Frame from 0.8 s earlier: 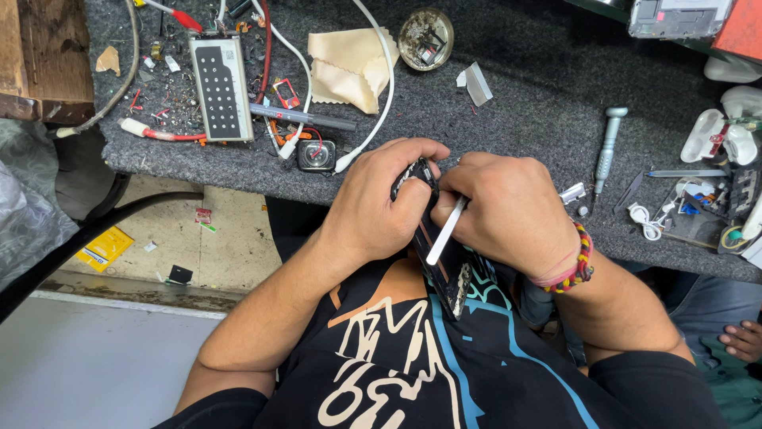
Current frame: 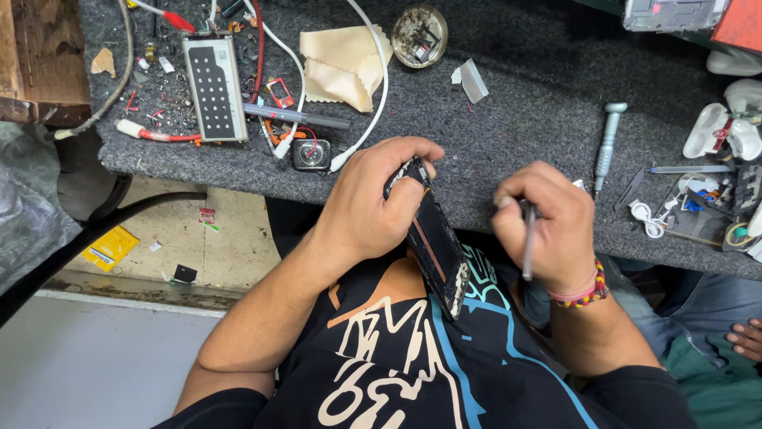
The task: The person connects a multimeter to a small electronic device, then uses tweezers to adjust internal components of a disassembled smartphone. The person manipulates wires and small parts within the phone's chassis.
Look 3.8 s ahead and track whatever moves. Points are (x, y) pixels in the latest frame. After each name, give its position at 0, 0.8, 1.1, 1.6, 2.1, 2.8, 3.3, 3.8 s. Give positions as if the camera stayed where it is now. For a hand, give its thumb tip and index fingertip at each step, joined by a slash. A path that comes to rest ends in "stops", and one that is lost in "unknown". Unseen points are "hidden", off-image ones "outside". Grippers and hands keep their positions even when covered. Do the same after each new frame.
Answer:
black smartphone chassis: (431, 238) (430, 232) (428, 223) (429, 221) (431, 212) (488, 162) (495, 123) (489, 101)
metal tweezers: (529, 238) (526, 230) (511, 236) (504, 230) (584, 234) (590, 211) (578, 179) (561, 162)
left hand: (414, 176)/(433, 154) (410, 169)/(434, 141) (397, 166)/(426, 132) (392, 167)/(423, 135) (384, 162)/(417, 123) (409, 148)/(415, 99) (420, 148)/(424, 158) unknown
right hand: (507, 199)/(502, 199) (486, 216)/(484, 203) (472, 236)/(472, 216) (475, 224)/(479, 212) (550, 204)/(549, 214) (555, 156)/(552, 150) (567, 125)/(570, 122) (544, 122)/(549, 116)

